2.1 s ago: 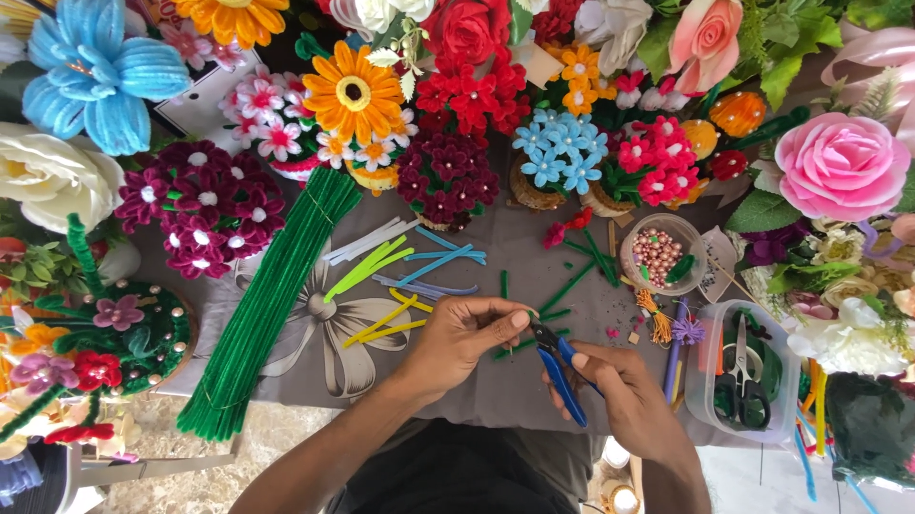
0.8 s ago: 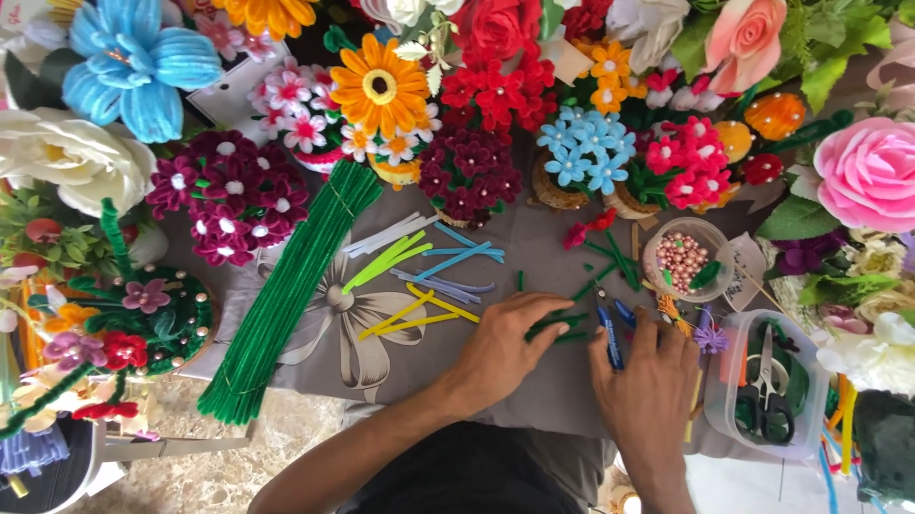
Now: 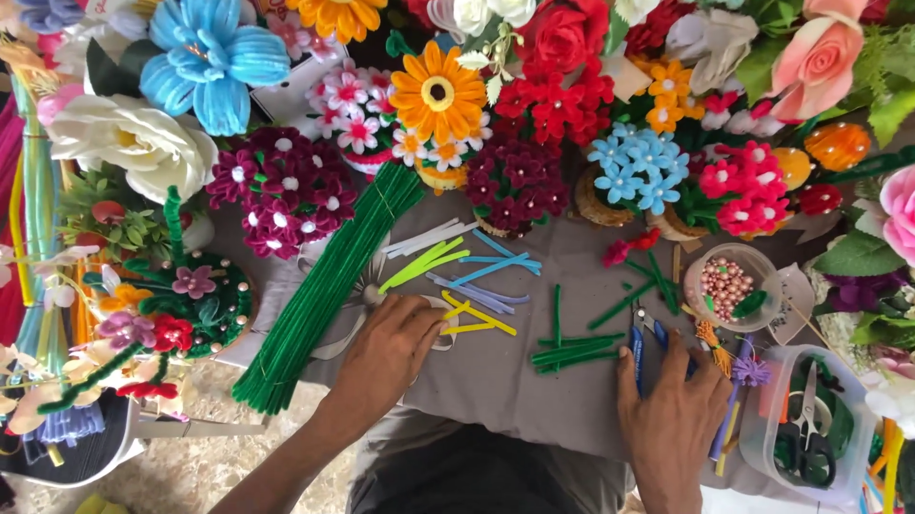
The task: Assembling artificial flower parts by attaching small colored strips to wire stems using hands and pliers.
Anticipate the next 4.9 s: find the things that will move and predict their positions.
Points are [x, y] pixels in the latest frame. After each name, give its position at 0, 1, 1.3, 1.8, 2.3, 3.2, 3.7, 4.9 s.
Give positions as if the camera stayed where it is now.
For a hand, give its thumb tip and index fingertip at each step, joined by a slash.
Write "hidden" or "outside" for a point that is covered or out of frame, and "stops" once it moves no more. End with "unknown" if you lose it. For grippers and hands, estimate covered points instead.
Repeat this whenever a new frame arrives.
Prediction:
short yellow pipe cleaner: [455, 310] [522, 344] [533, 363] [564, 357] [549, 354] [556, 350] [537, 334] [516, 308]
left hand: [441, 329]/[446, 311] [494, 343]/[510, 337] [528, 371]/[530, 365] [552, 363]/[554, 365] [548, 361]/[546, 364] [548, 359]/[550, 352] [501, 328]/[510, 309] [467, 289]/[472, 283]
right hand: [625, 356]/[678, 332] [543, 373]/[540, 353] [545, 379]/[536, 363] [570, 366]/[556, 363] [565, 364]/[568, 374] [565, 362]/[561, 361] [584, 362]/[583, 359] [565, 338]/[563, 330]

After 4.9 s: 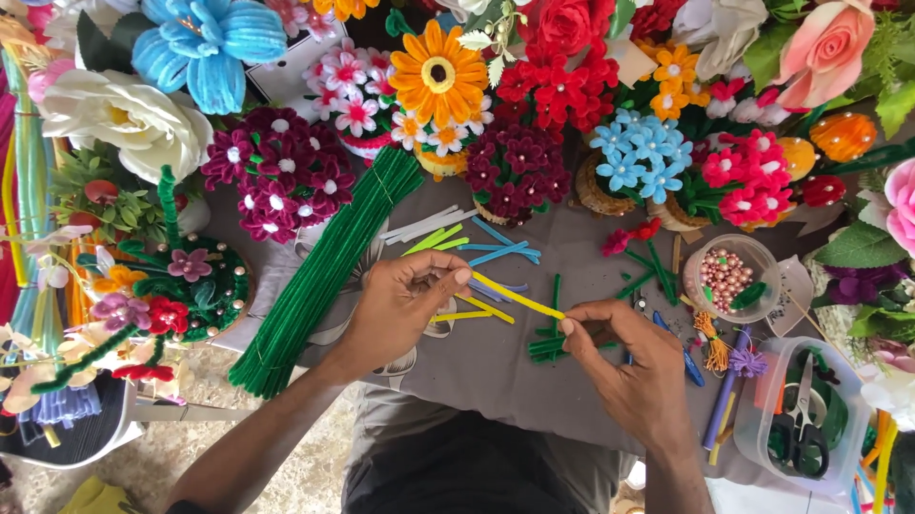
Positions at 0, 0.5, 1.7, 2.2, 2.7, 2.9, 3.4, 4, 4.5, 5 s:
short yellow pipe cleaner: [518, 297] [511, 304] [465, 332] stops
short yellow pipe cleaner: [486, 308] [486, 308] [462, 299] [463, 291] [491, 313] [484, 315] [518, 333] [467, 303] [467, 299] [473, 305]
left hand: [467, 278]/[472, 273] [468, 294]/[475, 307] [417, 307]/[441, 286] [472, 288]/[488, 276] [514, 325]/[523, 319] [514, 331]/[527, 331] [513, 336]/[524, 336] [481, 308]/[492, 312] [479, 310]/[492, 302] [483, 317]/[494, 306]
right hand: [565, 328]/[564, 320] [577, 318]/[572, 323] [505, 323]/[507, 313] [503, 328]/[501, 330] [549, 321]/[531, 305] [538, 338]/[524, 337] [531, 342]/[529, 347] [511, 311]/[509, 312] [587, 306]/[588, 303] [555, 307]/[558, 311]

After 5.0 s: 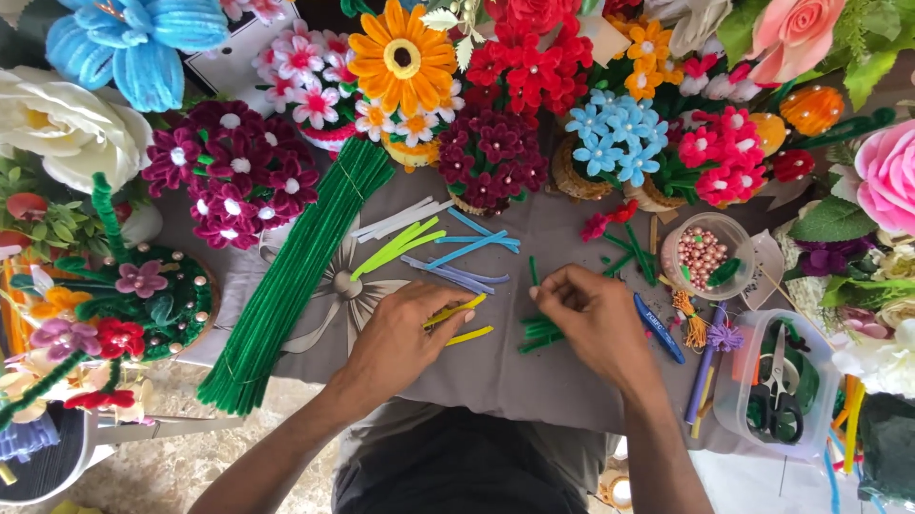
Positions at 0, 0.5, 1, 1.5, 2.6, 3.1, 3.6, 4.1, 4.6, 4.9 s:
short yellow pipe cleaner: [453, 310] [461, 319] [457, 308] [483, 323] [561, 312] [555, 302] [550, 305] [561, 292] [557, 288] [549, 284]
short green pipe cleaner: [535, 278] [577, 286] [581, 306] [561, 309] hidden hidden hidden hidden hidden hidden
left hand: [464, 313]/[475, 301] [466, 323]/[475, 318] [473, 313]/[478, 291] [492, 293]/[503, 283] [540, 301]/[543, 283] [544, 309]/[547, 288] [545, 306]/[548, 292] [542, 275]/[542, 266] [540, 273]/[542, 262] [535, 272]/[537, 262]
right hand: [537, 297]/[539, 302] [573, 288]/[575, 288] [570, 303]/[574, 299] [549, 313]/[561, 301] [563, 310]/[559, 303] [552, 323]/[550, 289] [547, 327]/[544, 293] [542, 317]/[575, 269] [543, 299]/[564, 278] [538, 301]/[556, 283]

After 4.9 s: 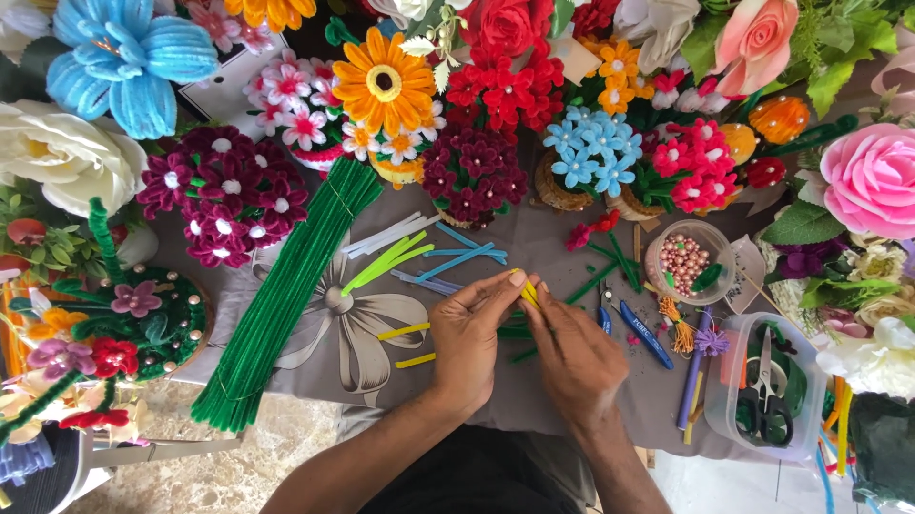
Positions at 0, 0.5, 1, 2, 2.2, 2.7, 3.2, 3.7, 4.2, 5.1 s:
short yellow pipe cleaner: [403, 331] [403, 331] [403, 331] [516, 315] [523, 310] [543, 299] [538, 307] [531, 300] [528, 296] [526, 293]
left hand: [519, 281]/[521, 272] [520, 278]/[526, 270] [477, 304]/[466, 270] [490, 335]/[503, 311] [487, 317]/[505, 301] [503, 294]/[508, 285] [522, 304]/[525, 292] [525, 306]/[529, 290] [524, 300]/[529, 284] [516, 289]/[514, 275]
right hand: [524, 310]/[540, 291] [529, 311]/[548, 299] [526, 299]/[532, 288] [547, 314]/[535, 305] [553, 314]/[543, 301] [559, 301]/[569, 270] [542, 316]/[557, 296] [534, 319]/[536, 292] [532, 321]/[534, 294] [517, 316]/[535, 297]

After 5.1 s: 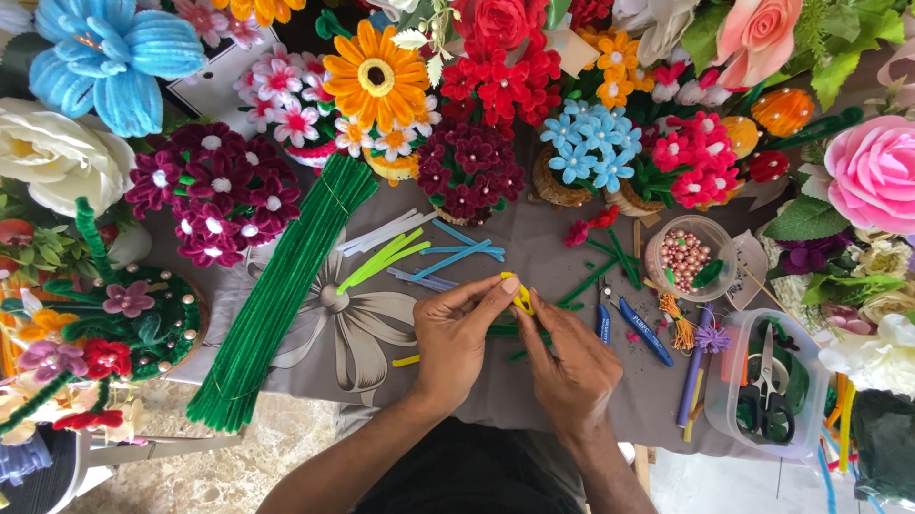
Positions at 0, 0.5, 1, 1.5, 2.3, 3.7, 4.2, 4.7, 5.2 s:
short yellow pipe cleaner: [406, 361] [406, 361] [406, 361] [406, 361] [406, 361] [406, 361] [406, 361] [406, 361] [462, 337]
short yellow pipe cleaner: [519, 294] [510, 289] [516, 283] [531, 315] [534, 318] [524, 335] [521, 324] [501, 299] [508, 295]
left hand: [513, 287]/[511, 272] [508, 284]/[508, 273] [520, 297]/[521, 283] [528, 326]/[535, 323] [533, 324]/[535, 323] [520, 338]/[515, 351] [518, 326]/[515, 337] [472, 315]/[474, 300] [453, 353]/[451, 342]
right hand: [515, 314]/[532, 295] [514, 322]/[529, 303] [518, 321]/[531, 307] [541, 321]/[532, 308] [533, 323]/[534, 323] [527, 342]/[531, 338] [526, 332]/[530, 331] [531, 304]/[526, 302] [506, 330]/[504, 317]

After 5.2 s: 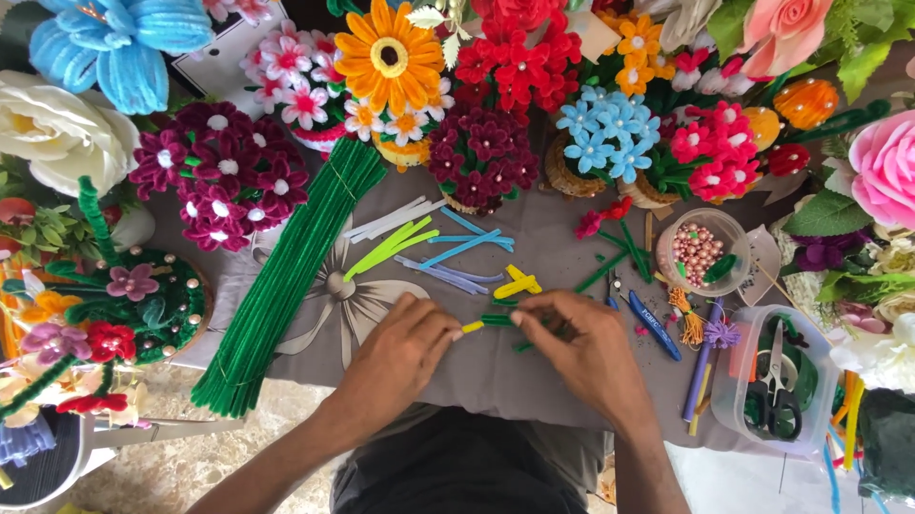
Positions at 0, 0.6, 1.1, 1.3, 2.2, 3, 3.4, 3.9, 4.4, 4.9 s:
short yellow pipe cleaner: [470, 327] [497, 336] [509, 289] [507, 296] [538, 307] [541, 305] [544, 315] [534, 335] [531, 324] [534, 320]
left hand: [460, 343]/[458, 332] [511, 317]/[518, 319] [502, 268]/[514, 277] [501, 267]/[512, 269] [535, 309]/[545, 296] [534, 308]/[536, 316] [537, 320]/[545, 323] [529, 331]/[534, 337] [529, 336]/[545, 321] [528, 323]/[538, 315]
right hand: [515, 322]/[513, 308] [528, 321]/[524, 299] [530, 325]/[528, 318] [543, 317]/[544, 302] [549, 313]/[561, 290] [548, 319]/[555, 290] [552, 326]/[548, 303] [549, 346]/[535, 330] [549, 339]/[537, 318] [550, 339]/[545, 314]

